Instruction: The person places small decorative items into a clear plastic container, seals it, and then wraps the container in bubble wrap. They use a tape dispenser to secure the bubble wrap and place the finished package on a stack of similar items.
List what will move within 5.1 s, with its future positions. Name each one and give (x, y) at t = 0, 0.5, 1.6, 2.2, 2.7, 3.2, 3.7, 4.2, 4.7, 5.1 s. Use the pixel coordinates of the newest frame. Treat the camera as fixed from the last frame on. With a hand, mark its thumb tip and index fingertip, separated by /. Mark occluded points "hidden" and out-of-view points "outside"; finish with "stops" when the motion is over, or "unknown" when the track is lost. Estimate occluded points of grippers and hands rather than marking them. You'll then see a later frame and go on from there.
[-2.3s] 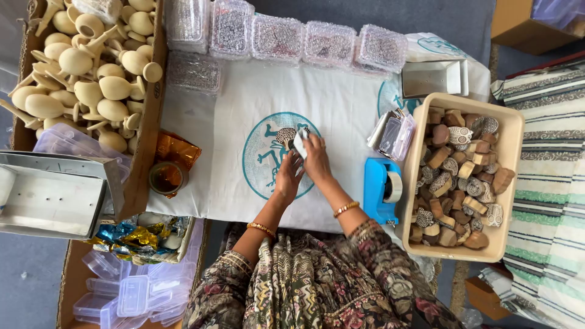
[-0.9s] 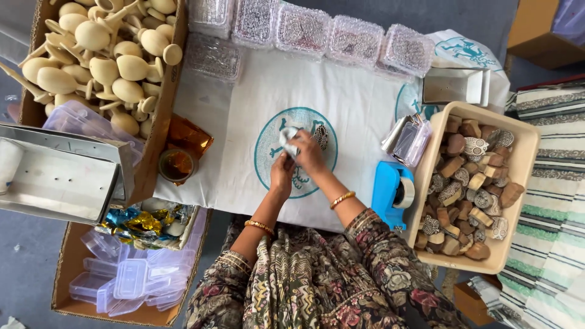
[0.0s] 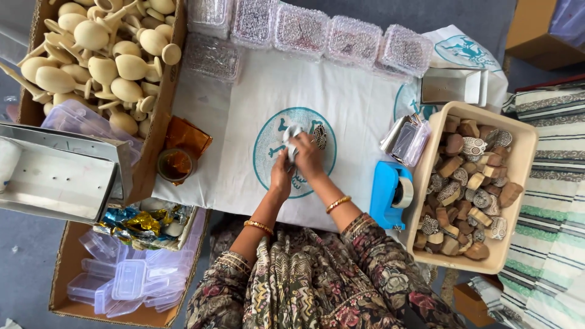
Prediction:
white wiping cloth: (292, 139) (318, 154) (322, 140) (324, 137) (322, 146) (306, 163) (326, 129) (317, 151) (332, 149) (342, 138)
tree-shaped carved wooden block: hidden (300, 140) (315, 156) (314, 152) (315, 169) (296, 159) (292, 141) stops
dark patterned carved wooden block: (319, 136) (319, 136) (319, 136) (319, 136) (319, 136) (319, 136) (319, 136) (308, 164) (321, 146) (337, 158)
left hand: (281, 152)/(291, 148) (300, 144)/(293, 130) (316, 158)/(312, 131) (315, 149)/(298, 136) (314, 165)/(315, 148) (295, 162)/(294, 152) (302, 153)/(302, 136) (305, 154)/(311, 156) (319, 145)/(314, 141) (335, 162)/(329, 150)
right hand: (298, 148)/(290, 139) (315, 161)/(324, 149) (328, 135)/(319, 131) (328, 137)/(319, 132) (327, 143)/(318, 138) (309, 163)/(308, 160) (329, 135)/(331, 119) (319, 157)/(321, 141) (329, 157)/(333, 146) (352, 135)/(338, 129)

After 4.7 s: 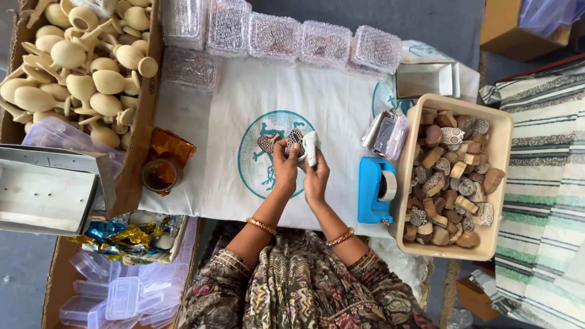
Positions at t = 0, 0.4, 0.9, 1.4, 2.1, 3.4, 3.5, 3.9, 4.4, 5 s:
white wiping cloth: (310, 147) (317, 134) (312, 141) (306, 146) (298, 150) (299, 141) (295, 144) (285, 143) (301, 165) (309, 170)
dark patterned carved wooden block: (294, 143) (308, 153) (300, 154) (299, 157) (280, 152) (284, 160) (282, 160) (273, 153) (265, 154) (291, 165)
left hand: (297, 144)/(292, 141) (313, 159)/(306, 148) (305, 154)/(299, 143) (306, 159)/(300, 150) (290, 151)/(268, 136) (277, 146)/(287, 145) (275, 146)/(286, 144) (271, 140)/(274, 142) (250, 142)/(253, 139) (282, 157)/(292, 157)
right hand: (307, 155)/(311, 144) (326, 131)/(312, 126) (312, 140)/(302, 135) (306, 144)/(299, 139) (297, 149)/(293, 140) (297, 137)/(292, 129) (295, 138)/(291, 130) (288, 142)/(286, 132) (298, 166)/(297, 154) (297, 171)/(293, 156)

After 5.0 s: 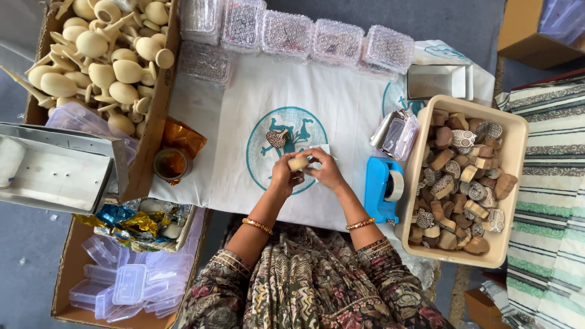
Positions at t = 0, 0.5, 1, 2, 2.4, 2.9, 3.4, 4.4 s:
dark patterned carved wooden block: (298, 163) (303, 134) stops
clear lidded plastic container: (130, 284) (130, 284) (130, 284) (130, 284) (130, 284) (130, 284) (130, 284) (157, 265)
left hand: (289, 155)/(299, 156) (271, 159)/(273, 160) (275, 158)/(264, 139) (229, 213)/(216, 197) (197, 237)/(192, 228) (168, 256)/(150, 255) (162, 266)/(143, 257) (150, 280)/(137, 256)
right hand: (304, 169)/(300, 154) (303, 138)/(308, 124) (300, 149)/(308, 125) (305, 174)/(313, 152) (311, 188)/(321, 168) (305, 201)/(304, 186) (290, 207)/(288, 192) (308, 170)/(308, 157)

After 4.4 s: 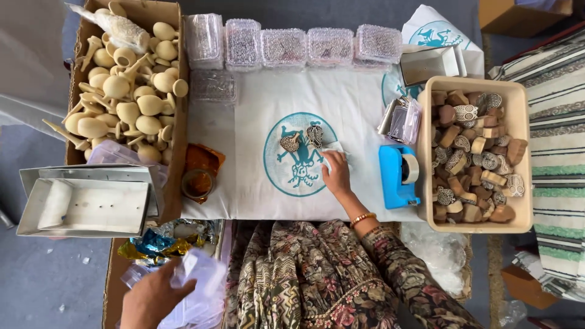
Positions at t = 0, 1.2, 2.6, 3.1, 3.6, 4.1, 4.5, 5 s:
tree-shaped carved wooden block: (290, 143) (307, 137) (340, 139) stops
dark patterned carved wooden block: (314, 136) (329, 132) hidden (357, 139) stops
clear lidded plastic container: (197, 272) (282, 142) (300, 131) (304, 132) (300, 129) stops
orange foil sheet: (205, 159) (205, 159) (205, 159) (205, 159) (205, 159) (205, 159) (196, 153) (194, 152)
left hand: (195, 285)/(179, 266) (285, 167)/(286, 143) (299, 141)/(305, 109) (294, 156)/(287, 122) (253, 186)/(239, 168) (239, 187)/(222, 171) (225, 181)/(214, 167) (213, 172)/(206, 161)
right hand: (323, 165)/(321, 153) (312, 152)/(311, 132) (334, 146)/(343, 129) (314, 147)/(319, 121) (250, 171)/(245, 163) (211, 158)/(204, 145) (210, 153)/(202, 145) (210, 152)/(204, 146)

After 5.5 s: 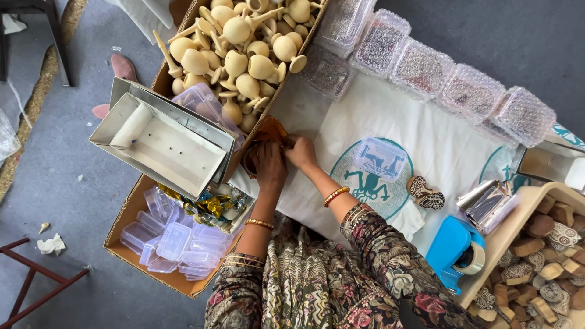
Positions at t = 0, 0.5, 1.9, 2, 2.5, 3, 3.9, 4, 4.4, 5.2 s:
orange foil sheet: (274, 132) (276, 129) (334, 162) (347, 173) (372, 169) (369, 161) (377, 169) (376, 169) (380, 172) (377, 185)
left hand: (282, 155)/(278, 145) (280, 153)/(278, 142) (322, 156)/(332, 138) (347, 164)/(361, 144) (382, 172)/(384, 169) (370, 159)/(368, 154) (379, 181)/(381, 168) (377, 179)/(379, 170) (381, 180)/(385, 168) (389, 180)/(391, 179)
right hand: (285, 145)/(283, 137) (286, 147)/(287, 144) (349, 176)/(349, 175) (362, 184)/(359, 180) (401, 183)/(396, 175) (396, 176)/(413, 155) (395, 181)/(401, 171) (396, 182)/(401, 171) (401, 182)/(406, 176) (395, 184)/(398, 180)

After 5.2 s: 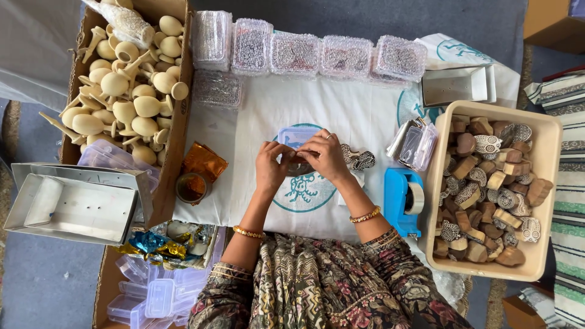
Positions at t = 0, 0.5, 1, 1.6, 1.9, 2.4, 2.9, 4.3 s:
clear lidded plastic container: (298, 138) (299, 143) (308, 145) (291, 139) (302, 139) (302, 144) (303, 145) (298, 148)
orange foil sheet: (297, 162) (332, 138) (322, 185) (312, 134) (301, 145) (294, 149) (300, 152) (299, 152)
left hand: (291, 153)/(291, 151) (289, 150)/(284, 133) (294, 163)/(301, 120) (286, 131)/(280, 109) (285, 130)/(278, 111) (284, 140)/(271, 133) (283, 149)/(278, 140) (285, 156)/(289, 149)
right hand: (298, 154)/(299, 150) (348, 127)/(350, 126) (325, 171)/(327, 171) (313, 150)/(315, 150) (300, 157)/(300, 154) (302, 153)/(303, 150) (310, 153)/(306, 146) (313, 156)/(310, 156)

